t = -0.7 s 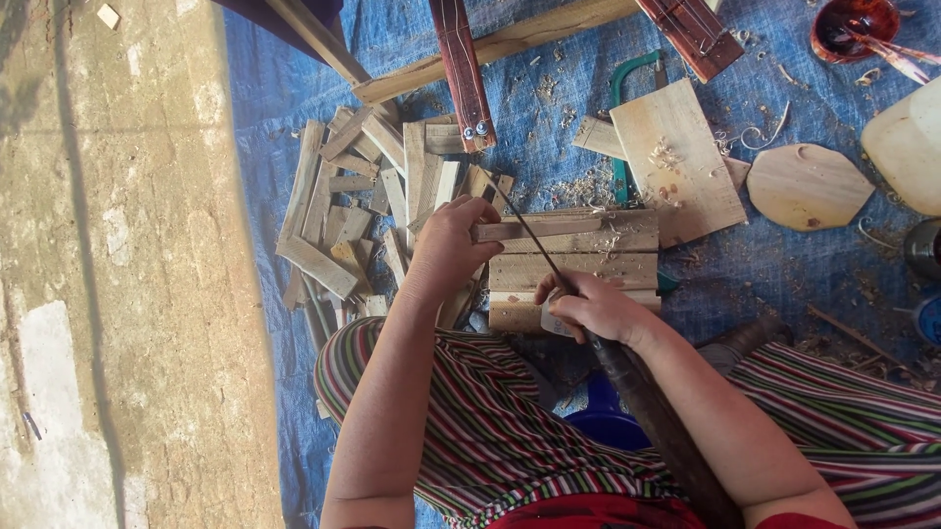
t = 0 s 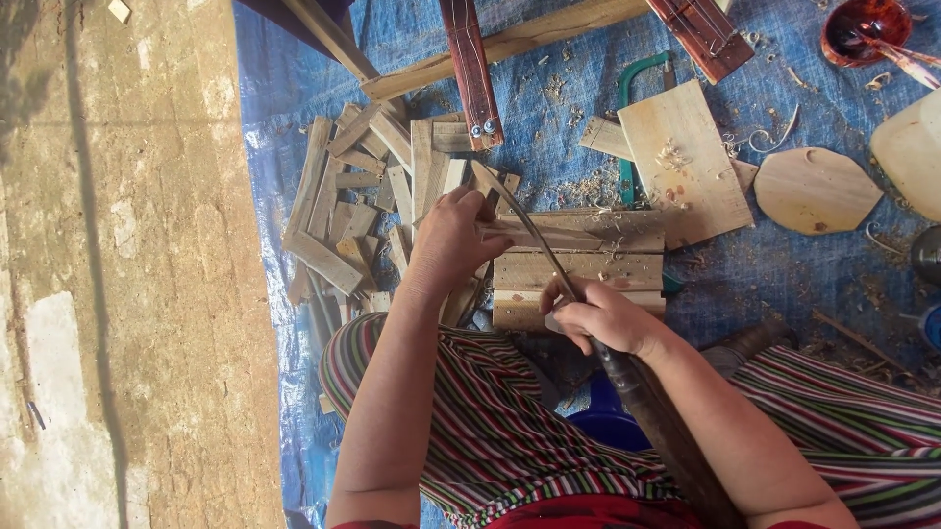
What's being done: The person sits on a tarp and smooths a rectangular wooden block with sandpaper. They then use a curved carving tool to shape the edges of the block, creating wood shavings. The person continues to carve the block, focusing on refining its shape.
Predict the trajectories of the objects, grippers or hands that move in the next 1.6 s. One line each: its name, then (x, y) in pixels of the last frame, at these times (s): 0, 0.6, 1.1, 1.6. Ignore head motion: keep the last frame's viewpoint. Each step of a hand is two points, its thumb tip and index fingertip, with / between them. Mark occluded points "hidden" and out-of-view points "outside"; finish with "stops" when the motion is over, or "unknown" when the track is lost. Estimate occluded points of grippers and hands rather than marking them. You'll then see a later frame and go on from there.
thin wooden block: (541, 231) (546, 227) (559, 221) (557, 214)
curved carving knife with long dark handle: (606, 353) (619, 344) (631, 340) (632, 341)
left hand: (508, 244)/(490, 223) (515, 231)/(492, 216) (517, 210)/(501, 196) (516, 201)/(501, 190)
right hand: (560, 314)/(545, 309) (575, 301)/(559, 298) (584, 295)/(568, 292) (586, 294)/(567, 294)

